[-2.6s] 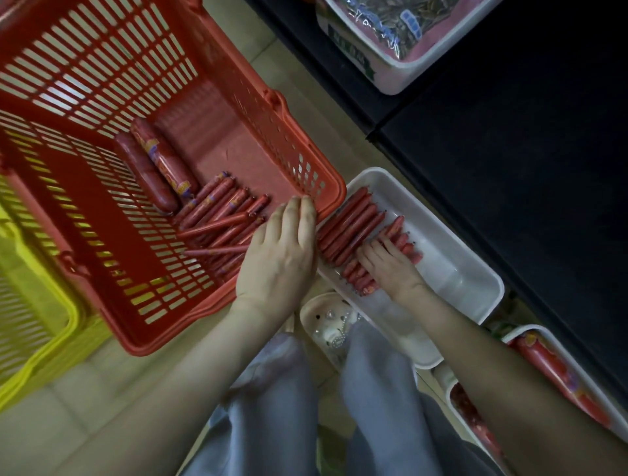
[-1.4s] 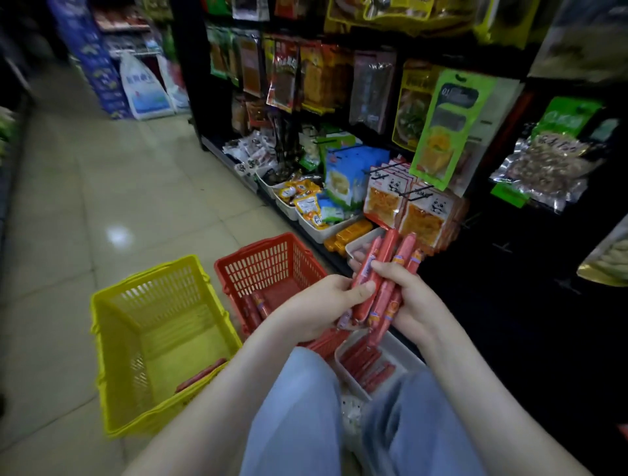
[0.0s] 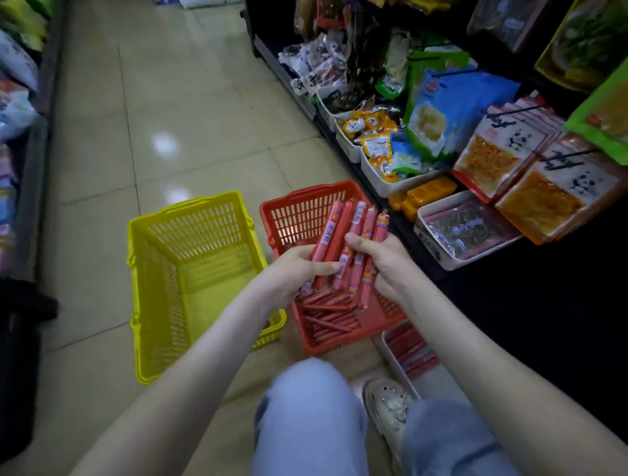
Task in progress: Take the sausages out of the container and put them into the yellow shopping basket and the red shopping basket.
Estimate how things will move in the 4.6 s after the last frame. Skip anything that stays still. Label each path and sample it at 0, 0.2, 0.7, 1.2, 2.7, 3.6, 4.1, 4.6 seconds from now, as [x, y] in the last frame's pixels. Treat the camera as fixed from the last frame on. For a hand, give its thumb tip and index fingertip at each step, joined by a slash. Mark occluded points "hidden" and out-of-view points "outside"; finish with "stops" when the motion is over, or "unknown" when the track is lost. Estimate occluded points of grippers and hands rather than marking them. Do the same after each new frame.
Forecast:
bunch of thin red sausages: [348, 250] [352, 239] [321, 292] [324, 297] stops
pair of thin red sausages: [329, 243] [289, 240] [284, 251] [296, 256] [325, 300] hidden hidden hidden
bunch of thin red sausages: [409, 346] [409, 346] [409, 346] [409, 346] [409, 346] [409, 346] [427, 366] [454, 329]
left hand: [340, 269]/[345, 258] [300, 262]/[301, 254] [285, 262]/[282, 256] [286, 270]/[285, 260] [307, 297]/[298, 286] [410, 327]/[399, 309] [411, 328]/[399, 309] [415, 314]/[407, 298]
right hand: [345, 239]/[341, 231] [342, 248]/[343, 236] [326, 332]/[308, 299] [334, 309]/[307, 296] [340, 297]/[329, 285] [411, 350]/[404, 323] [429, 386]/[417, 362] [444, 336]/[448, 337]

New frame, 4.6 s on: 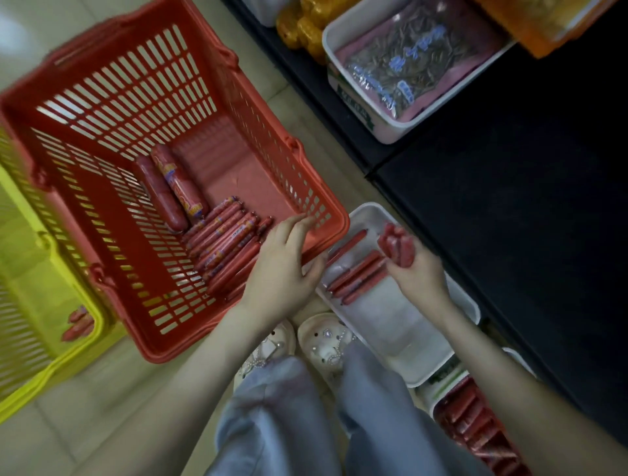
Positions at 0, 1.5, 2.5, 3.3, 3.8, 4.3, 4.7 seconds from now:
bunch of thin red sausages: [397, 245] [141, 186] [217, 233] [226, 241] stops
thin red sausage: hidden hidden hidden [154, 213] [158, 144] stops
left hand: [325, 252]/[314, 221] [157, 240]/[166, 244] [117, 240]/[115, 229] [119, 237]/[116, 231] [119, 237]/[116, 230] [125, 237]/[118, 232] [133, 237]/[123, 233]
right hand: [385, 255]/[391, 254] [113, 201]/[118, 184] [197, 266]/[170, 251] [189, 262]/[183, 247] [210, 255]/[184, 230] [248, 207]/[222, 181] [249, 182]/[228, 162]

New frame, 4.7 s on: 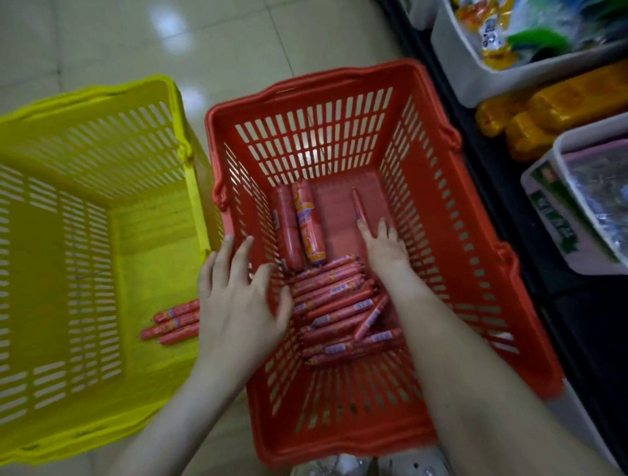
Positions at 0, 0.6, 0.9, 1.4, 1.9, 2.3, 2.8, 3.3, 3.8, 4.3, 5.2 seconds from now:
thin red sausage: [360, 211] [315, 286] hidden hidden hidden hidden hidden hidden hidden hidden hidden
small bunch of thin red sausages: [474, 411] [474, 411] [474, 411] [474, 411] [474, 411] [474, 411] [480, 404] [529, 395] [342, 311] [326, 345] hidden
left hand: [281, 287]/[266, 275] [279, 289]/[264, 275] [280, 287]/[264, 273] [276, 285]/[264, 273] [273, 288]/[259, 277] [425, 458]/[403, 373] [391, 431]/[373, 377] [277, 311]/[257, 263] [264, 303]/[259, 261] [272, 318]/[259, 288] unknown
right hand: [379, 248]/[364, 219] [374, 299]/[352, 273] [372, 299]/[349, 292] [333, 331]/[312, 303] [455, 340]/[429, 302] [510, 475]/[470, 401] [468, 406]/[462, 389] [523, 372]/[525, 339] [325, 331]/[300, 301] [373, 364]/[340, 311] unknown

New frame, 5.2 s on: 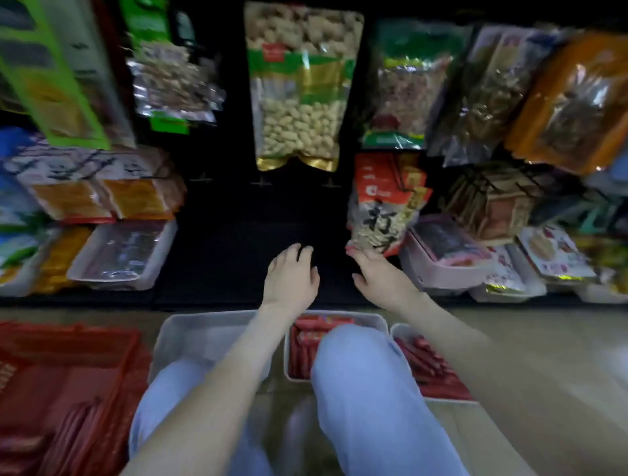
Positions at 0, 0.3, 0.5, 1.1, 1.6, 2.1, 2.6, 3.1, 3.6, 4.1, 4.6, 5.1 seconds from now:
thick red sausage: [322, 322] [322, 322] [322, 322] [307, 327] [275, 344] [245, 297] outside outside outside outside outside [26, 399]
thick red sausage: [316, 338] [316, 338] [316, 338] [316, 338] [324, 337] [315, 291] [53, 272] outside outside [17, 414] [15, 419] [13, 424]
left hand: [314, 266]/[308, 244] [363, 312]/[361, 296] [347, 333]/[349, 316] [317, 331]/[300, 327] [284, 340]/[274, 338] [258, 289]/[243, 288] outside outside outside outside outside outside
right hand: [356, 272]/[349, 245] [408, 350]/[418, 317] [412, 365]/[411, 336] [347, 327]/[334, 311] [330, 331]/[322, 319] [317, 301]/[297, 267] [78, 307]/outside outside outside [25, 430]/[8, 403] outside [48, 415]/[20, 393]

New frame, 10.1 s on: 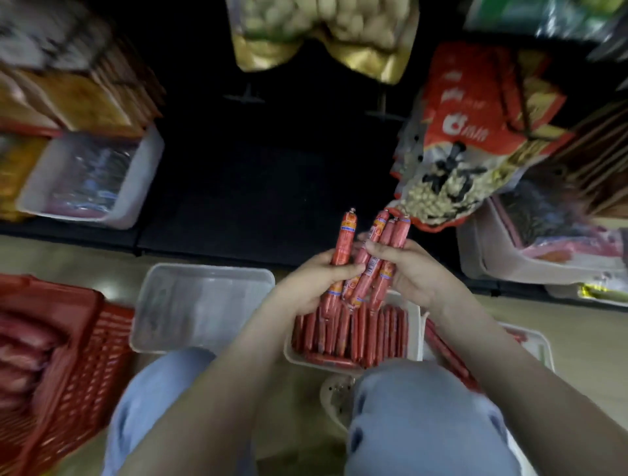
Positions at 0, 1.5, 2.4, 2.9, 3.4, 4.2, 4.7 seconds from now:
thin red sausage with a blue and yellow label: [339, 260] outside outside outside outside hidden hidden
bunch of thin red sausages: [380, 260] outside outside outside hidden hidden hidden
left hand: [363, 271]/[366, 258] outside outside outside outside [296, 342]/[305, 315] [305, 335]/[314, 306]
right hand: [364, 244]/[354, 239] [28, 397]/[24, 398] [64, 420]/[31, 413] [7, 421]/outside [113, 306]/[56, 256] [317, 332]/[321, 297] [337, 331]/[331, 292]

